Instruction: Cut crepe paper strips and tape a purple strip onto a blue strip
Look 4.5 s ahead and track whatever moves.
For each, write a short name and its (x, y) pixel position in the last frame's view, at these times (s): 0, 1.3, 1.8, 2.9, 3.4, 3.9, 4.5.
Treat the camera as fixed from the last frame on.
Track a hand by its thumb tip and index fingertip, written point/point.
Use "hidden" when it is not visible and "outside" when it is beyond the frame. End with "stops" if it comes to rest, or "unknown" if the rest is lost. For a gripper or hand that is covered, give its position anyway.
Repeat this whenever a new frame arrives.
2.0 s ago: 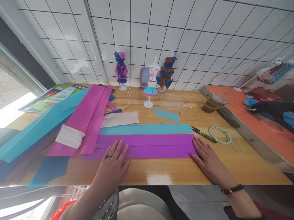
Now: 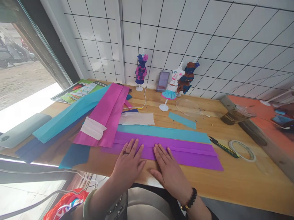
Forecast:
pink crepe paper strip: (106, 114) (98, 113) (101, 116) stops
left hand: (144, 159)/(144, 146) (81, 134)/(80, 131) (128, 153)/(130, 139) (120, 154)/(117, 135) unknown
right hand: (151, 171)/(153, 148) (158, 172)/(160, 150) (158, 171)/(160, 151) (199, 167)/(203, 150) (202, 170)/(204, 154) (175, 168)/(178, 150) (146, 169)/(149, 147)

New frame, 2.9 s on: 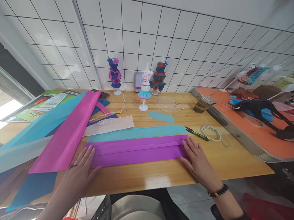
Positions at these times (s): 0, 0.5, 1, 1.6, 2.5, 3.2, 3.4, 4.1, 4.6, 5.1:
right hand: (179, 158)/(180, 142) (182, 161)/(182, 145) (157, 166)/(159, 147) (128, 176)/(130, 152) (192, 154)/(194, 141) (191, 142)/(189, 135) (190, 141)/(189, 134) (183, 156)/(180, 142) (191, 155)/(192, 141) (184, 158)/(185, 143)

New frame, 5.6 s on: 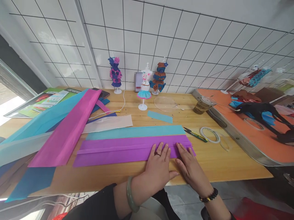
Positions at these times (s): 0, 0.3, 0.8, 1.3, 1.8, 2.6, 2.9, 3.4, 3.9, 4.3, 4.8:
left hand: (181, 172)/(172, 150) (180, 173)/(170, 150) (177, 174)/(167, 150) (162, 175)/(155, 150) (160, 172)/(156, 150) (124, 168)/(119, 149) (111, 167)/(105, 149) (96, 166)/(88, 149) (93, 157)/(84, 146) (114, 149)/(114, 139) (114, 151)/(110, 148)
right hand: (176, 161)/(176, 145) (173, 161)/(173, 145) (171, 160)/(171, 144) (159, 164)/(159, 145) (153, 166)/(152, 147) (151, 167)/(149, 148) (151, 167)/(150, 148) (151, 167)/(150, 148) (154, 165)/(151, 147) (187, 148)/(191, 140) (185, 149)/(185, 151)

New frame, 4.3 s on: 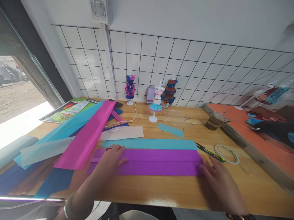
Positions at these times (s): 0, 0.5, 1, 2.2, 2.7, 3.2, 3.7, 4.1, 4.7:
purple crepe paper strip: (148, 162) (147, 164) (151, 146) (128, 137) (130, 137) (135, 136) (135, 130) (136, 128) (133, 125)
left hand: (126, 158)/(126, 148) (126, 160)/(122, 157) (120, 164)/(121, 165) (130, 139)/(132, 134) (133, 133)/(135, 132) unknown
right hand: (200, 165)/(204, 157) (199, 166)/(199, 169) (204, 137)/(203, 135) (135, 134)/(132, 121) (153, 153)/(148, 149) (158, 158)/(152, 148) (158, 154)/(153, 144) (155, 146)/(155, 138) (152, 144)/(153, 136)

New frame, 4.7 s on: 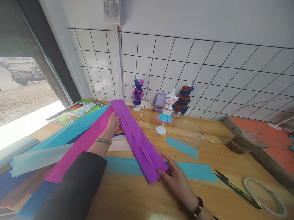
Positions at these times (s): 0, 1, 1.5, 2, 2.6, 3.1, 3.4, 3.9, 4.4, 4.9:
black and yellow snips: (238, 189) (238, 189) (238, 189) (228, 185) (189, 177) (172, 167) (172, 168) (170, 177) (168, 174) (167, 172)
left hand: (122, 116)/(121, 110) (157, 160)/(157, 156) (158, 160)/(158, 159) (158, 158)/(156, 158) stops
right hand: (158, 168)/(160, 155) (170, 163)/(171, 154) (183, 164)/(179, 157) (239, 196)/(232, 186) (185, 177)/(183, 171) (165, 166)/(164, 172) (167, 167)/(168, 172) (173, 178)/(170, 186) (168, 173)/(172, 187) (168, 170)/(170, 185)

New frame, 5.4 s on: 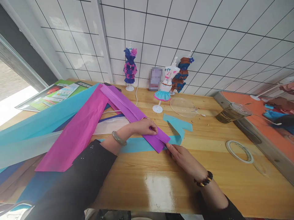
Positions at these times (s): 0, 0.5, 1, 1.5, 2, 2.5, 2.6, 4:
black and yellow snips: (167, 145) (167, 146) (166, 146) (166, 145) (166, 145) (171, 148) (175, 145) (170, 150)
right hand: (167, 144)/(169, 155) (167, 144)/(170, 156) (166, 144)/(170, 157) (168, 143)/(170, 155) (167, 143)/(169, 154) (174, 147)/(176, 159) (177, 147)/(179, 157) (174, 153)/(171, 153)

